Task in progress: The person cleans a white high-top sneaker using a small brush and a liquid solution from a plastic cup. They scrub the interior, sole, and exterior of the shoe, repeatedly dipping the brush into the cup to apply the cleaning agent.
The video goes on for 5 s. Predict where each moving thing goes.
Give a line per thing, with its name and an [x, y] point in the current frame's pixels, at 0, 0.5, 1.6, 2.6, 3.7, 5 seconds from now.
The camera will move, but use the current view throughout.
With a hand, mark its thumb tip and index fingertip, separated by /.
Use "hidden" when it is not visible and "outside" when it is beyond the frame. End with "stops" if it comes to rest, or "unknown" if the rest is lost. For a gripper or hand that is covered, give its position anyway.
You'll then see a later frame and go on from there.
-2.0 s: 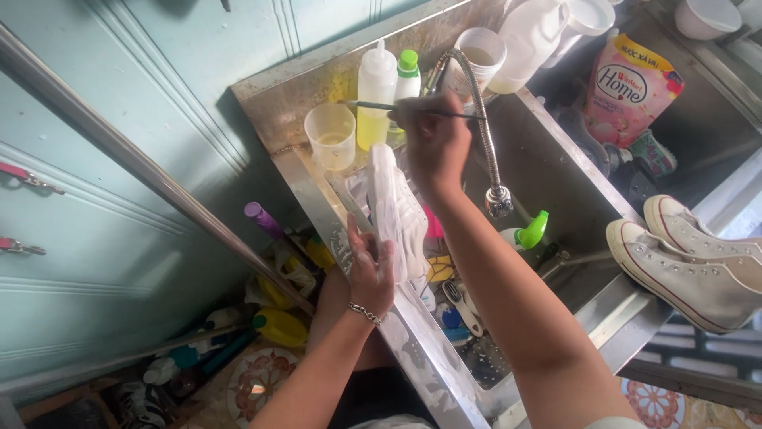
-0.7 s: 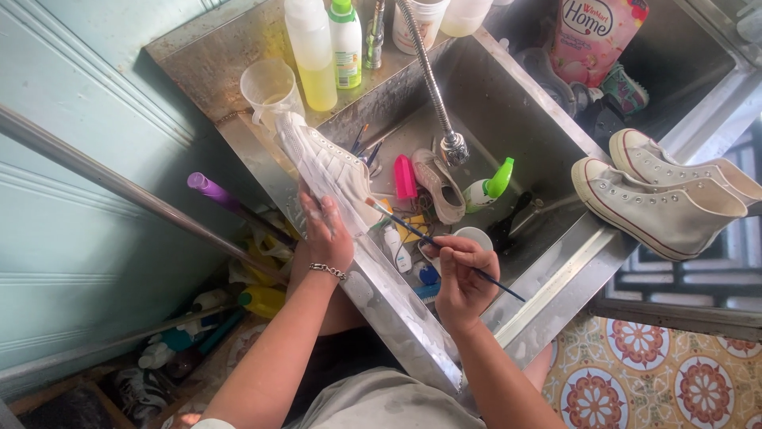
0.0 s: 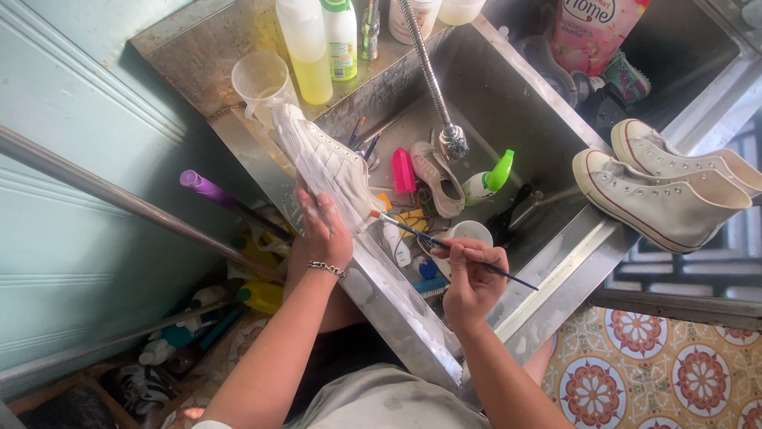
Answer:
white low-top sneaker: [325, 166] [333, 166] [321, 169] [294, 181] [299, 179] [311, 182]
thin blue paintbrush: [451, 250] [450, 223] [434, 152] [446, 176] [447, 204] [339, 62]
left hand: [320, 187]/[299, 170] [328, 201]/[308, 184] [345, 202]/[288, 179] [331, 198]/[275, 179] [346, 204]/[291, 177] [333, 202]/[305, 175]
right hand: [458, 246]/[463, 253] [456, 219]/[463, 225] [437, 144]/[450, 156] [456, 168]/[468, 177] [456, 197]/[465, 208] [323, 59]/[334, 58]

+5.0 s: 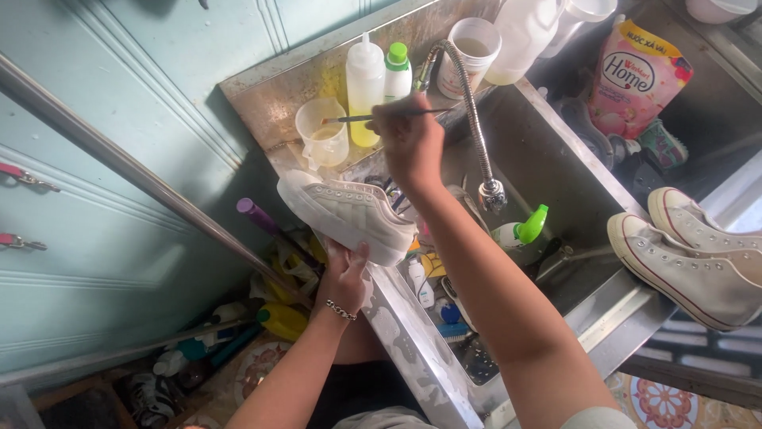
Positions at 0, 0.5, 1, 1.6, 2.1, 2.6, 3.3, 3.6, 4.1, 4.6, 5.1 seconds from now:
white low-top sneaker: [348, 217] [408, 233] [412, 237] [418, 240] [426, 244] [414, 248] [375, 226] stops
thin blue paintbrush: [391, 114] [592, 264] [589, 288] [588, 316] [567, 317] [537, 300] [498, 254] [399, 135] [400, 120] [483, 255] [490, 263]
left hand: [368, 238]/[342, 209] [394, 247]/[402, 232] [394, 251]/[410, 233] [395, 256]/[415, 234] [396, 257]/[420, 236] [387, 258]/[411, 240] [348, 236]/[371, 225] [344, 233]/[366, 221] [344, 229]/[369, 217] [342, 223]/[371, 218] [342, 221]/[371, 220]
right hand: [377, 110]/[387, 110] [612, 254]/[627, 269] [612, 283]/[625, 297] [607, 312]/[619, 330] [592, 318]/[601, 331] [560, 299]/[570, 312] [519, 249]/[531, 260] [388, 130]/[395, 135] [394, 114]/[401, 112] [497, 249]/[509, 260] [501, 257]/[513, 270]

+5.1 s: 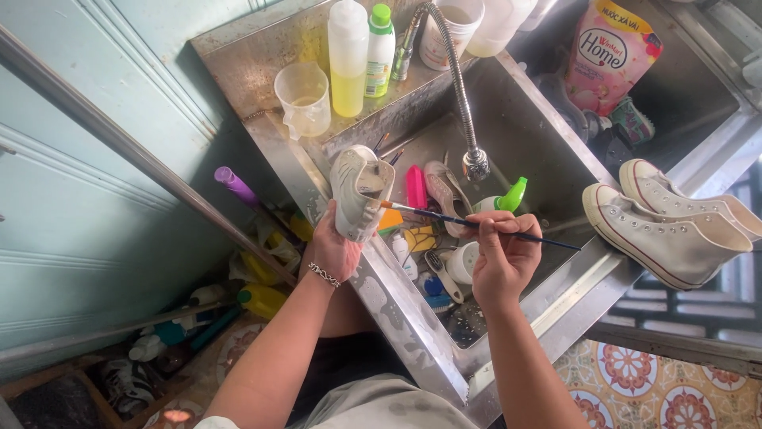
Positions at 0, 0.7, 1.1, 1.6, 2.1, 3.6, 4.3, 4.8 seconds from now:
white low-top sneaker: [361, 191] [356, 195] [360, 195] [359, 198] [365, 201] [392, 218] [368, 208] [356, 210]
thin blue paintbrush: [479, 225] [462, 228] [467, 184] [323, 75] [474, 180] [493, 278] [482, 233] [348, 81]
left hand: [329, 191]/[359, 189] [329, 203]/[356, 197] [332, 196]/[357, 195] [331, 200]/[360, 204] [346, 209]/[366, 198] [365, 236]/[392, 220] [348, 222]/[381, 207] [330, 216]/[362, 207]
right hand: [490, 219]/[501, 231] [479, 226]/[487, 235] [482, 181]/[494, 192] [312, 89]/[315, 83] [483, 172]/[498, 181] [516, 279]/[523, 291] [498, 228]/[507, 241] [337, 85]/[338, 84]

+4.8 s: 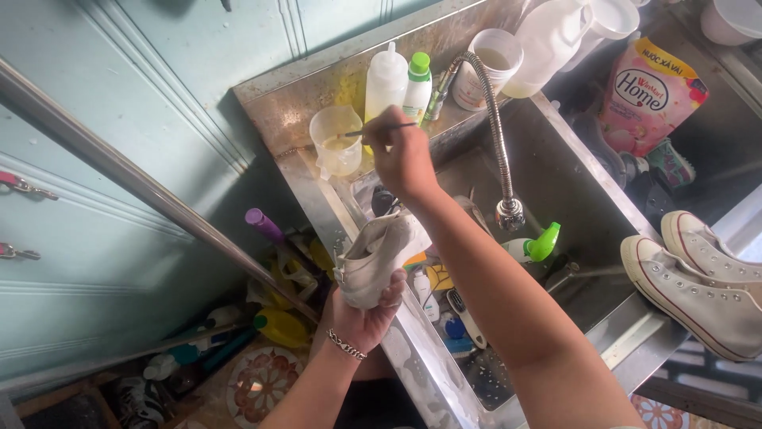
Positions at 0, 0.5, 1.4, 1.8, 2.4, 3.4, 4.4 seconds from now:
white low-top sneaker: [380, 254] [385, 255] [407, 278] [407, 273] [399, 269] [386, 243] [392, 243]
thin blue paintbrush: [381, 129] [471, 170] [543, 299] [560, 307] [543, 301] [447, 141] [510, 268]
left hand: [353, 259]/[387, 251] [351, 269]/[384, 260] [399, 281]/[425, 268] [387, 278]/[419, 275] [369, 274]/[412, 280] [353, 248]/[395, 245] [363, 248]/[393, 234]
right hand: [369, 131]/[370, 131] [468, 162]/[478, 172] [563, 298]/[573, 314] [580, 306]/[589, 322] [561, 300]/[569, 314] [437, 140]/[449, 138] [523, 262]/[534, 275]

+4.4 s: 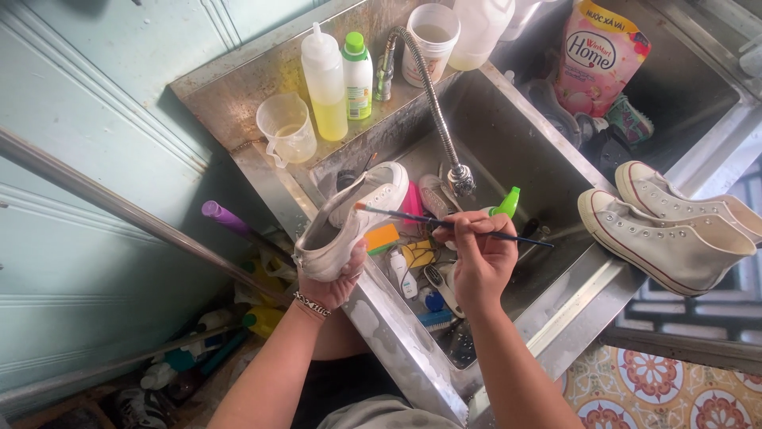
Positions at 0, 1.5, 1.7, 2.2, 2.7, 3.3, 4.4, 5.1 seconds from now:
thin blue paintbrush: [452, 225] [422, 264] [427, 266] [408, 275] [387, 172] [332, 100] [429, 243] [435, 246]
left hand: [321, 227]/[351, 212] [317, 224]/[350, 220] [311, 224]/[347, 220] [307, 224]/[347, 218] [337, 218]/[345, 203] [327, 230]/[351, 217] [322, 227]/[350, 218] [323, 221]/[359, 215]
right hand: [464, 218]/[475, 229] [423, 270]/[431, 284] [432, 273]/[437, 287] [409, 285]/[413, 297] [396, 176]/[406, 191] [329, 97]/[334, 95] [444, 240]/[452, 250] [453, 246]/[458, 256]

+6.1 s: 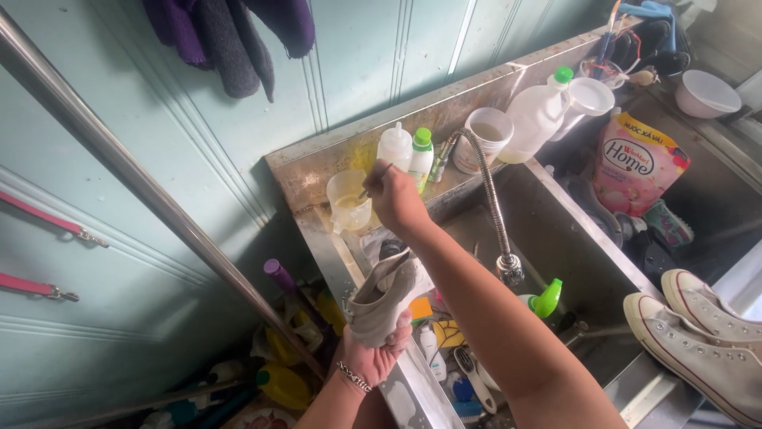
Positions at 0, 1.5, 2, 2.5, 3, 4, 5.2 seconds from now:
white low-top sneaker: [386, 294] [420, 305] [424, 310] [406, 302] [399, 302] [412, 298] [413, 302]
thin blue paintbrush: [376, 180] [556, 354] [558, 349] [553, 336] [385, 191] [562, 312] [547, 328]
left hand: [379, 299]/[398, 286] [389, 325]/[421, 337] [393, 315]/[434, 315] [372, 312]/[411, 310] [391, 306]/[415, 313] [379, 307]/[402, 302] [378, 302]/[407, 296]
right hand: [367, 183]/[368, 185] [574, 362]/[586, 374] [574, 356]/[583, 370] [564, 338]/[573, 353] [386, 196]/[377, 196] [577, 306]/[591, 320] [538, 316]/[548, 333]

